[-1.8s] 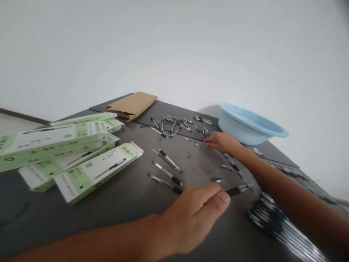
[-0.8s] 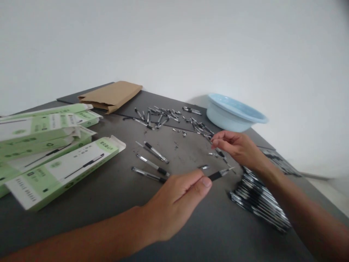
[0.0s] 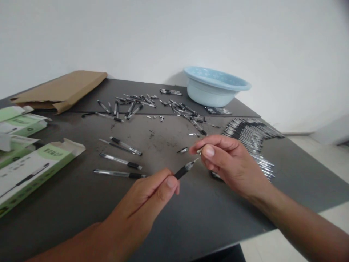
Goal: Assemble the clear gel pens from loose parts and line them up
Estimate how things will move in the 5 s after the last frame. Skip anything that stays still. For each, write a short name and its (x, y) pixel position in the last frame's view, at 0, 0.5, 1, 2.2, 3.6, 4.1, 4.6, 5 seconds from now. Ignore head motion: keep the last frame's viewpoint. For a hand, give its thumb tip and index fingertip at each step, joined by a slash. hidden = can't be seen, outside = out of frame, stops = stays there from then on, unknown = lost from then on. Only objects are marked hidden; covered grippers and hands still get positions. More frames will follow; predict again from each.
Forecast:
small metal pen tip: (200, 151) (196, 155) (190, 162) (184, 157) (190, 163) (185, 159) stops
left hand: (177, 176)/(176, 200) (175, 176)/(173, 202) (175, 178)/(171, 204) (180, 185)/(177, 207) (180, 185)/(175, 202) (179, 182)/(171, 200) (177, 180)/(170, 199) (177, 181)/(179, 186)
right hand: (199, 149)/(193, 148) (198, 157)/(195, 151) (190, 165)/(189, 160) (182, 168)/(175, 159) (187, 169)/(177, 156) (178, 167)/(174, 160) (179, 162)/(171, 156) (177, 169)/(172, 162)

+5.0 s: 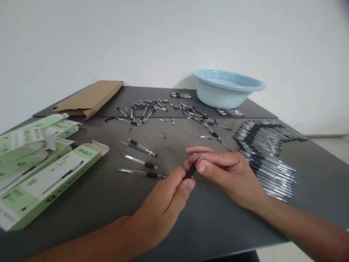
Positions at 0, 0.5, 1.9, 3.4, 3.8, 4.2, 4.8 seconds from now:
clear gel pen with black grip: (190, 174) (176, 161) (177, 159) (164, 150) (166, 153) (165, 153) (170, 153)
small metal pen tip: (200, 159) (181, 142) (185, 147) (168, 137) (171, 139) (169, 141) (175, 141)
left hand: (192, 179)/(194, 185) (178, 162)/(183, 174) (175, 164)/(172, 177) (158, 153)/(163, 172) (160, 156)/(164, 173) (160, 155)/(164, 176) (164, 155)/(165, 171)
right hand: (194, 168)/(188, 161) (192, 177)/(192, 176) (203, 163)/(216, 172) (172, 108)/(173, 104) (172, 108)/(173, 105) (169, 105)/(169, 102) unknown

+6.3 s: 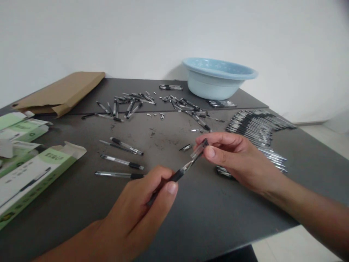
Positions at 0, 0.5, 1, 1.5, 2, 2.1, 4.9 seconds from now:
clear gel pen with black grip: (172, 180) (173, 182) (174, 181) (175, 178) (179, 182) (181, 186) (163, 85)
clear pen cap with black clip: (200, 149) (203, 155) (194, 163) (190, 167) (198, 173) (200, 177) hidden
left hand: (174, 183)/(177, 198) (174, 186)/(176, 198) (176, 187)/(178, 192) (175, 183)/(179, 186) (178, 189)/(185, 193) (179, 191)/(186, 197) unknown
right hand: (202, 153)/(196, 142) (205, 160)/(200, 145) (197, 170)/(191, 153) (199, 167)/(185, 159) (193, 200)/(183, 157) (189, 203)/(180, 173) (165, 88)/(165, 85)

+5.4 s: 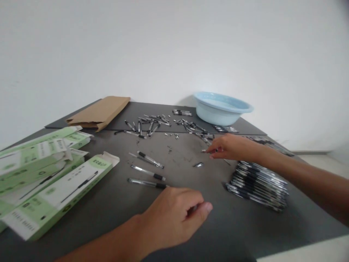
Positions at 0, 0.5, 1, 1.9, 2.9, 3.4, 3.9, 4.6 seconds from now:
clear pen barrel with black grip: (212, 146) (212, 146) (213, 146) (201, 178) (217, 197) (206, 181) (207, 184) (211, 187)
left hand: (208, 207)/(195, 219) (208, 211)/(195, 224) (209, 218)/(197, 229) (205, 178)/(204, 181) (213, 214)/(212, 210) (207, 196)/(210, 200) (208, 199)/(211, 201) (207, 199)/(211, 200)
right hand: (211, 155)/(206, 153) (211, 145)/(213, 145) (211, 144)/(211, 143) (212, 195)/(217, 188) (227, 200)/(220, 182) (217, 137)/(216, 136) (210, 140)/(206, 139) (205, 141)/(205, 141)

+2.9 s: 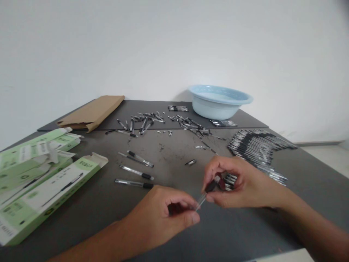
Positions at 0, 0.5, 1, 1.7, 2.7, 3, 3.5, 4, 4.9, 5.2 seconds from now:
clear pen barrel with black grip: (204, 198) (195, 181) (197, 185) (201, 188) (200, 188) (197, 185) (180, 173) (183, 183) (178, 178) (175, 176)
clear pen cap with black clip: hidden hidden hidden hidden (207, 136) (215, 153) (200, 187) (195, 203) (195, 194) (194, 192)
thin black ink refill: (209, 148) (209, 148) (209, 148) (209, 148) (209, 148) (209, 148) (209, 148) (209, 148) (213, 151) (216, 144)
thin black ink refill: hidden hidden hidden (195, 134) (184, 136) stops
left hand: (199, 217)/(199, 212) (193, 198)/(197, 202) (195, 201)/(198, 202) (193, 202)/(198, 202) (193, 198)/(198, 200) (192, 197)/(198, 197) (177, 184)/(180, 199) (197, 207)/(173, 205) (192, 195)/(169, 201) (192, 194)/(168, 199)
right hand: (212, 203)/(206, 183) (212, 133)/(210, 132) (204, 137)/(201, 136) (200, 138)/(200, 138) (212, 137)/(209, 135) (222, 153)/(210, 151) (211, 190)/(203, 182) (202, 210)/(193, 201) (217, 153)/(216, 154) (220, 147)/(219, 149)

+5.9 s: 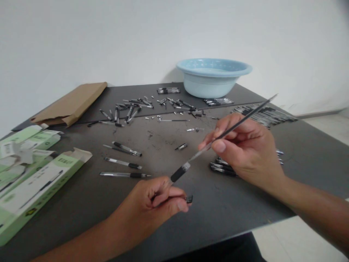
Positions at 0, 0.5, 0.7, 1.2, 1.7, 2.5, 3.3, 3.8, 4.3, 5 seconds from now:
clear pen barrel with black grip: (171, 180) (170, 181) (170, 181) (171, 182) (166, 179) (149, 161) (167, 181) (146, 166) (160, 169) (160, 161)
clear pen cap with black clip: (189, 199) (189, 200) (189, 200) (190, 201) (188, 195) (175, 176) (198, 148) (183, 184) (174, 186) (168, 178)
thin black ink refill: (233, 127) (237, 127) (236, 127) (229, 132) (193, 147) (156, 131) (189, 158) (156, 133) (180, 141) (174, 131)
left hand: (187, 201)/(161, 207) (186, 203)/(172, 212) (186, 202)/(168, 211) (186, 203)/(165, 209) (184, 198)/(169, 210) (181, 179)/(147, 191) (160, 182)/(150, 225) (169, 183)/(153, 196) (177, 192)/(152, 194) (170, 183)/(149, 193)
right hand: (206, 142)/(217, 140) (207, 145)/(219, 142) (205, 144)/(218, 141) (198, 150)/(214, 146) (190, 166)/(186, 148) (177, 188)/(170, 173) (202, 145)/(198, 139) (191, 187)/(178, 179) (185, 202)/(166, 177) (160, 124)/(160, 122)

